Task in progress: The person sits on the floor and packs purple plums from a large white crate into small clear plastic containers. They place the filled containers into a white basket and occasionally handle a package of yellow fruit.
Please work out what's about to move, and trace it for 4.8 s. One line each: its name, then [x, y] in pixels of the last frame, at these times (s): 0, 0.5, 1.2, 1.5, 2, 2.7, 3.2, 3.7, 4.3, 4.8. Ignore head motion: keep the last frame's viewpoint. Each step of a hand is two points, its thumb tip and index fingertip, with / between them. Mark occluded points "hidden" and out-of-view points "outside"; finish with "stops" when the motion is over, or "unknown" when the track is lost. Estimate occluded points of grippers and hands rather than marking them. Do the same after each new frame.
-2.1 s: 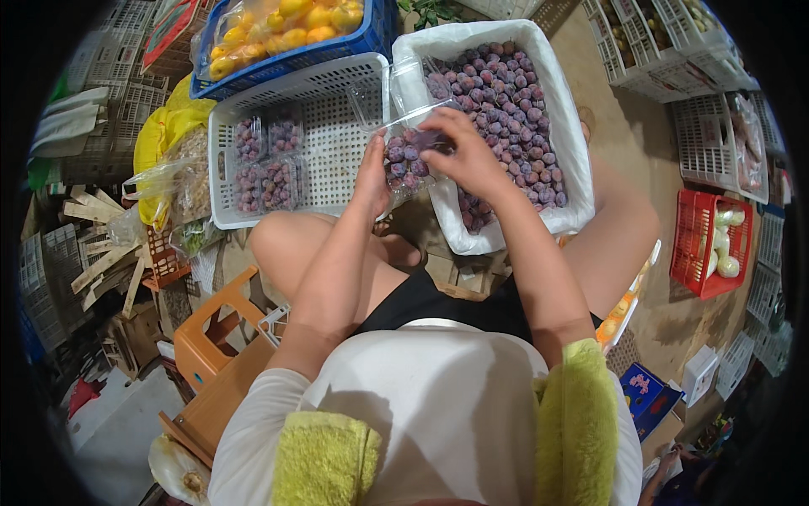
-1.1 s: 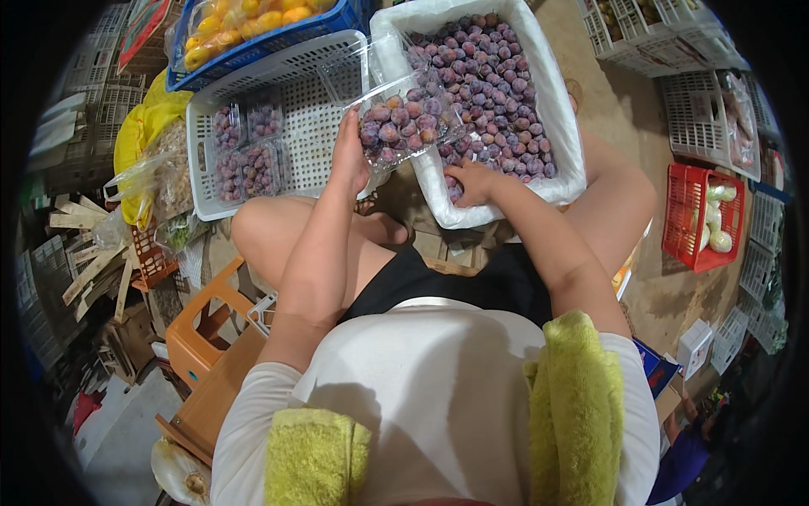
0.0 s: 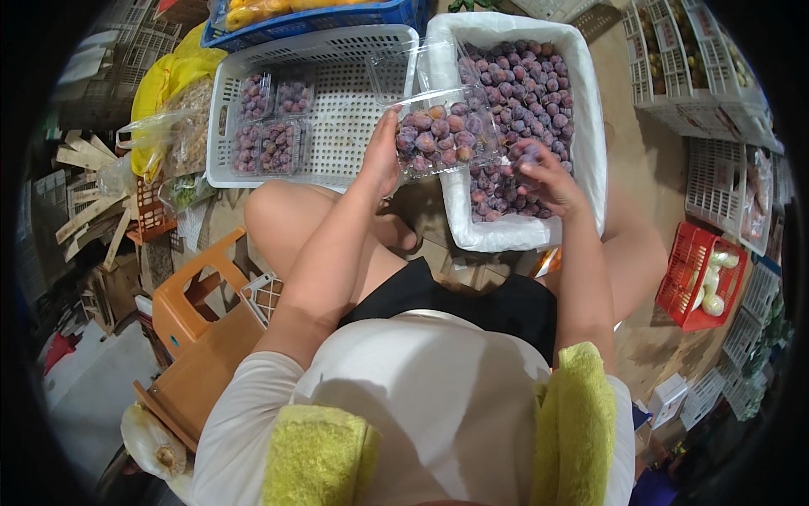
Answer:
left hand: [394, 112]/[414, 108] [393, 113]/[409, 105] [410, 130]/[407, 103] [410, 125]/[407, 106] [410, 124]/[410, 105] [415, 129]/[414, 109] [414, 131]/[416, 115] [415, 128]/[419, 113] [400, 113]/[430, 117] [397, 115]/[410, 108]
right hand: [517, 167]/[515, 147] [500, 147]/[509, 120] [477, 194]/[476, 163] [487, 198]/[483, 172] [583, 227]/[588, 222] [498, 267]/[505, 265] [497, 206]/[517, 175] [505, 207]/[508, 177] [519, 162]/[527, 145] [478, 139]/[489, 107]

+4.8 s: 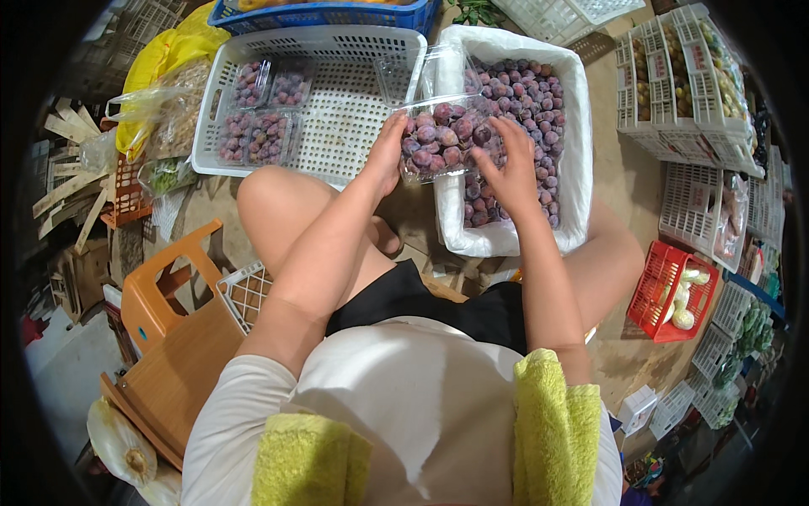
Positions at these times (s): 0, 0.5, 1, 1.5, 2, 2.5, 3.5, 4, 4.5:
left hand: [401, 115]/[413, 111] [404, 107]/[421, 103] [394, 112]/[409, 106] [416, 126]/[412, 105] [399, 108]/[426, 112] [417, 121]/[421, 105] [408, 113]/[421, 105] [424, 124]/[417, 105] [401, 157]/[402, 126]
right hand: [480, 147]/[494, 118] [511, 131]/[492, 120] [474, 195]/[475, 178] [482, 206]/[477, 192] [468, 145]/[470, 118] [444, 159]/[445, 145] [482, 117]/[499, 98] [488, 134]/[501, 118] [494, 171]/[494, 162]

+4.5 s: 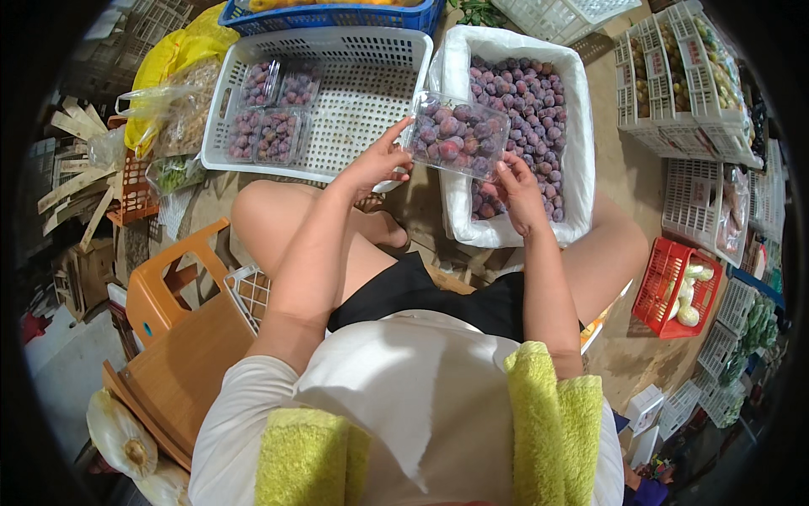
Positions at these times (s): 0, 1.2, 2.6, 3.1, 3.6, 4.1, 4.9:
clear plastic clamshell container: [458, 137] [408, 100] [290, 82] stops
clear plastic clamshell container: hidden hidden hidden hidden [241, 251] [354, 138] [260, 275]
empty clear plastic clamshell container: hidden hidden hidden hidden [244, 253] [351, 148] [262, 283]
left hand: [409, 152]/[409, 122] [388, 107]/[409, 104] [308, 256]/[292, 218] [326, 279]/[328, 240] [277, 272]/[233, 244] [361, 262]/[255, 141] [321, 330]/[195, 283]
right hand: [499, 164]/[498, 156] [483, 119]/[489, 99] [454, 111]/[455, 85] [509, 177]/[523, 145] [516, 161]/[536, 126] [438, 165]/[431, 124] [297, 242]/[295, 223]

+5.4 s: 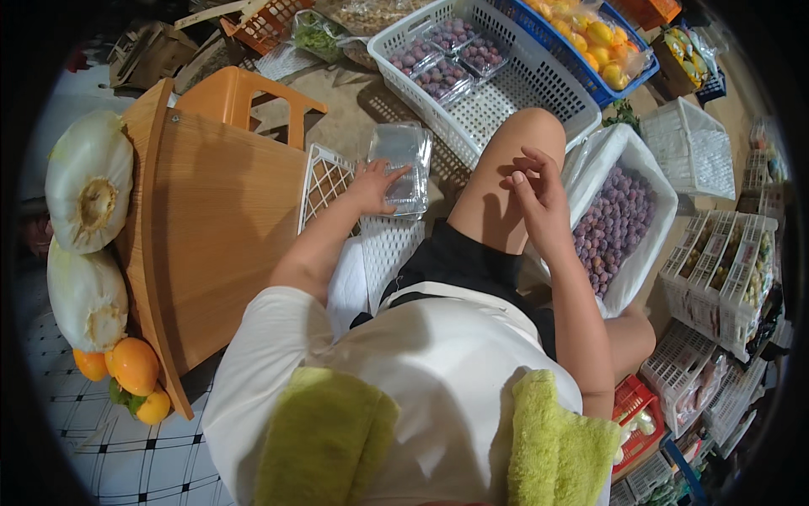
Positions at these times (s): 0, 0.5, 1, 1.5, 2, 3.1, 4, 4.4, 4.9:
clear plastic clamshell container: [396, 180] [394, 152] [372, 161] [374, 160] [407, 148] [421, 149] [649, 202] [668, 208] [579, 142]
empty clear plastic clamshell container: [396, 182] [390, 157] [368, 164] [371, 165] [306, 150] [385, 162] [398, 174] [446, 182] hidden
left hand: [392, 204]/[408, 160] [382, 200]/[372, 129] [368, 207]/[344, 141] [372, 210]/[348, 144] [324, 184]/[268, 142] [403, 207]/[406, 153] [379, 215]/[407, 181] [512, 130]/[512, 70] [576, 146]/[572, 115]
right hand: [515, 173]/[520, 149] [436, 142]/[425, 146] [398, 154]/[385, 157] [391, 173]/[395, 163] [434, 131]/[423, 132] [424, 167]/[448, 156] [686, 234]/[672, 214] [672, 216]/[689, 211] [615, 228]/[636, 219]

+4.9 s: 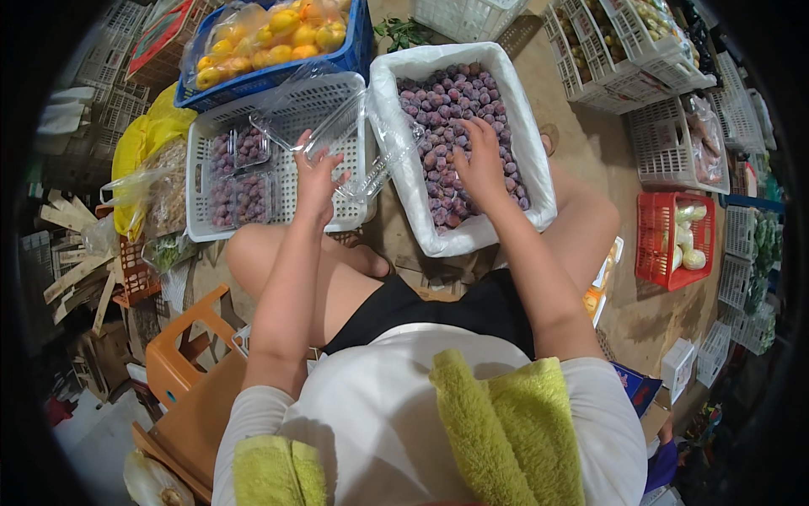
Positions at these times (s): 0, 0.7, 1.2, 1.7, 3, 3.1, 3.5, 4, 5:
clear plastic clamshell container: [341, 145] [396, 150] [387, 154] [392, 153] [393, 148] [393, 148] [393, 152] [396, 152] [400, 153]
left hand: [339, 156]/[315, 134] [372, 158]/[348, 139] [356, 161]/[345, 138] [369, 158]/[355, 135] [362, 159]/[350, 137] [362, 159]/[350, 137] [364, 156]/[353, 138] [363, 149]/[358, 137] [364, 147]/[359, 137]
right hand: [453, 156]/[459, 127] [454, 171]/[454, 137] [459, 171]/[456, 148] [420, 164]/[418, 126] [464, 201]/[462, 184] [465, 200]/[464, 184] [459, 142]/[460, 129] [440, 215]/[451, 185] [470, 165]/[468, 162]

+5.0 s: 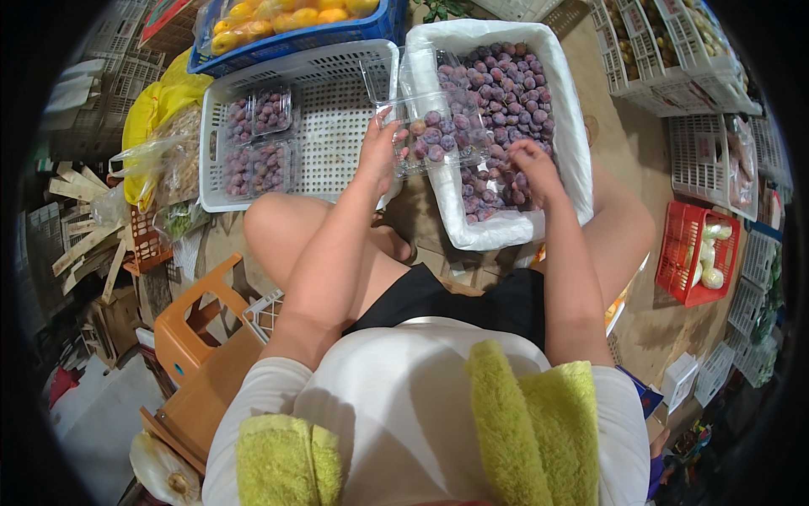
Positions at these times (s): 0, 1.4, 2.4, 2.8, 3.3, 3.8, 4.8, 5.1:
left hand: [396, 123]/[391, 109] [406, 139]/[399, 102] [413, 138]/[407, 106] [410, 137]/[405, 109] [408, 131]/[405, 106] [401, 130]/[400, 102] stops
right hand: [510, 153]/[509, 150] [460, 192]/[471, 167] [432, 113]/[438, 93] [409, 107]/[403, 94] [425, 113]/[423, 104] [467, 197]/[477, 169] [485, 201]/[478, 185] [513, 139]/[517, 124]

